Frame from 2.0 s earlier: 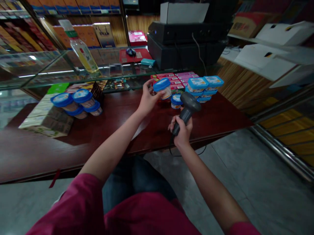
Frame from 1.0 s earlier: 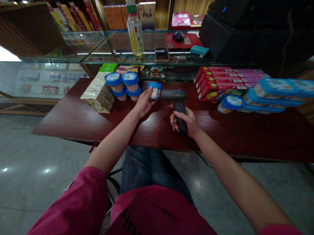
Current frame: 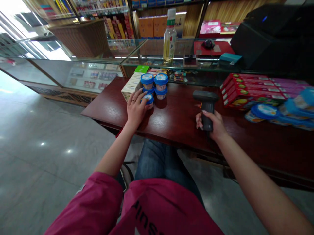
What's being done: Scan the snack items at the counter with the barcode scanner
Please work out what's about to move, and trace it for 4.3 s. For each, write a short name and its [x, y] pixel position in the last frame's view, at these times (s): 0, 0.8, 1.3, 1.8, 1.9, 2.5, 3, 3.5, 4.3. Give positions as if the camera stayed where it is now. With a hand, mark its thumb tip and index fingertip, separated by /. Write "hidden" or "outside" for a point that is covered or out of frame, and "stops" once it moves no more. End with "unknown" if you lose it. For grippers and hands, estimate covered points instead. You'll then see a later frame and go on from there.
black handheld barcode scanner: [207, 107] [248, 115] [297, 131] [260, 119] [235, 113] [214, 110] [212, 111] stops
round snack cup with blue lid: [261, 114] [261, 114] [263, 113] [209, 100] [197, 95] [184, 93] [184, 95] [186, 97] [150, 85]
left hand: [152, 105]/[151, 102] [185, 113]/[191, 102] [262, 122]/[268, 103] [207, 97]/[206, 93] [193, 92]/[195, 90] [181, 90]/[183, 88] [179, 87]/[188, 89] [183, 89]/[189, 92] [155, 95]/[147, 83]
right hand: [201, 111]/[200, 109] [239, 120]/[237, 115] [280, 131]/[280, 128] [252, 123]/[240, 116] [233, 117]/[221, 112] [209, 114]/[203, 110] [208, 115]/[203, 112] [207, 116]/[202, 114] [204, 116]/[200, 113]

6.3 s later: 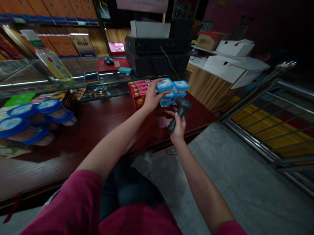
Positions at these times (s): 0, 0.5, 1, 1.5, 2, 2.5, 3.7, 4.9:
black handheld barcode scanner: [180, 112] [122, 113] [114, 116] [112, 116] [111, 117] [114, 118] [139, 113] [162, 108]
square snack tub with light blue lid: [164, 86] [102, 107] [91, 108] [97, 109] [95, 110] [91, 117] [52, 132] [61, 131]
square snack tub with light blue lid: [167, 95] [167, 95] [167, 95] [167, 95] [167, 95] [167, 95] [167, 95] [122, 99]
left hand: [167, 91]/[163, 80] [93, 104]/[99, 105] [83, 105]/[89, 103] [85, 103]/[98, 106] [84, 104]/[95, 106] [95, 118]/[86, 113] [78, 133]/[79, 120] [118, 100]/[118, 97]
right hand: [175, 111]/[175, 109] [120, 115]/[117, 117] [112, 118]/[111, 120] [110, 118]/[109, 120] [108, 119]/[108, 121] [111, 118]/[110, 121] [138, 115]/[135, 114] [161, 109]/[157, 109]

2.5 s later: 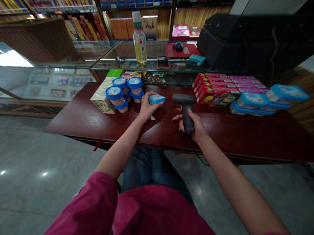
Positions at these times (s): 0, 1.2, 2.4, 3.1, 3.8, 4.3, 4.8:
black handheld barcode scanner: [186, 109] [217, 113] [252, 117] [186, 106] [188, 105] stops
square snack tub with light blue lid: [157, 100] [133, 104] [136, 106] stops
square snack tub with light blue lid: [252, 101] [252, 101] [194, 91] [162, 94] [164, 95] [133, 97] [134, 99]
left hand: [161, 102]/[155, 95] [149, 111]/[152, 101] [191, 91]/[189, 88] [157, 86]/[163, 89] [156, 90]/[165, 91] [142, 103]/[136, 95] [135, 106]/[138, 98]
right hand: [187, 109]/[178, 110] [219, 114]/[206, 112] [253, 118]/[237, 114] [189, 105]/[177, 107] stops

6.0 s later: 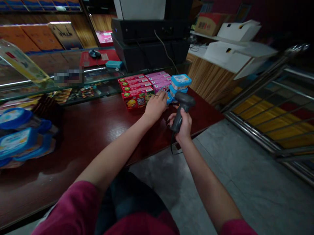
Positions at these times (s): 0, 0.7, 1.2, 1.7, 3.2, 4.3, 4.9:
black handheld barcode scanner: [182, 108] [138, 117] [99, 122] [95, 127] [131, 117] [189, 108] [117, 120]
square snack tub with light blue lid: [169, 97] [91, 113] [81, 118] [80, 119] [1, 135] outside outside
square snack tub with light blue lid: [181, 82] [181, 82] [181, 82] [181, 82] [181, 82] [178, 79] [89, 112]
left hand: [165, 104]/[168, 95] [77, 110]/[85, 111] [64, 113]/[70, 114] [61, 111]/[69, 115] [22, 141]/outside [176, 86]/[177, 76] [84, 114]/[93, 106]
right hand: [181, 107]/[176, 108] [137, 116]/[132, 120] [95, 122]/[96, 127] [90, 127]/[93, 132] [129, 117]/[126, 119] [188, 107]/[182, 108] [115, 122]/[111, 126]

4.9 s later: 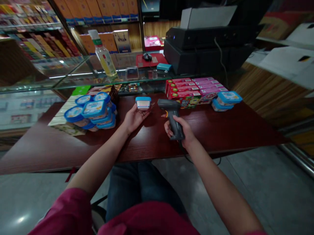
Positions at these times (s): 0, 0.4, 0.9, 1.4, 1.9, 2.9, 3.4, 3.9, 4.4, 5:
black handheld barcode scanner: [172, 114] [162, 117] [160, 118] [160, 119] [163, 117] [158, 123] [161, 122] [220, 124] [255, 125] [238, 124]
square snack tub with light blue lid: [143, 103] [139, 111] [140, 107] [140, 108] [141, 111] [95, 142] [90, 137] stops
square snack tub with light blue lid: [229, 98] [229, 98] [229, 98] [229, 98] [229, 98] [229, 98] [229, 98] [229, 98] [231, 97] [175, 101]
left hand: [138, 104]/[145, 99] [132, 105]/[140, 102] [130, 101]/[141, 100] [132, 103]/[142, 102] [149, 112]/[139, 98] [93, 150]/[95, 137] [90, 147]/[87, 133] [177, 133]/[185, 119] [228, 105]/[238, 97] [170, 103]/[170, 98]
right hand: [173, 116]/[163, 118] [160, 118]/[155, 120] [158, 121]/[154, 121] [157, 122]/[155, 123] [160, 119]/[157, 119] [153, 127]/[153, 124] [157, 126]/[156, 122] [215, 127]/[211, 122] [254, 122]/[244, 121] [233, 125]/[224, 121]

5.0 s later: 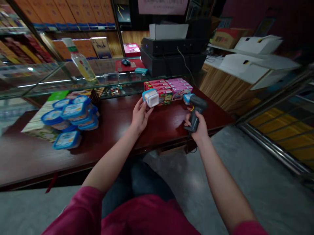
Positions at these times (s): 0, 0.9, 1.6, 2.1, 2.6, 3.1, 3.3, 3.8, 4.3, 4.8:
black handheld barcode scanner: [196, 110] [129, 120] [134, 118] [134, 118] [147, 113] [209, 107] [210, 106] [211, 106] [153, 108] [138, 109]
square snack tub with light blue lid: [151, 99] [114, 111] [97, 120] [64, 134] [66, 134] [60, 137] stops
square snack tub with light blue lid: [188, 99] [188, 99] [188, 99] [188, 99] [188, 99] [188, 99] [188, 99] [189, 104] [122, 104] [112, 108]
left hand: [146, 101]/[146, 96] [104, 108]/[111, 105] [101, 125]/[86, 116] [75, 137]/[55, 139] [78, 139]/[55, 137] [177, 120]/[179, 104] [188, 112]/[187, 97] [190, 108]/[187, 102] [118, 104]/[118, 103] [106, 109]/[109, 104]
right hand: [193, 112]/[188, 110] [125, 123]/[126, 124] [130, 121]/[130, 120] [130, 121]/[130, 121] [144, 116]/[143, 115] [207, 103]/[204, 105] [208, 104]/[205, 105] [209, 104]/[205, 104] [154, 110]/[153, 110] [137, 110]/[136, 111]

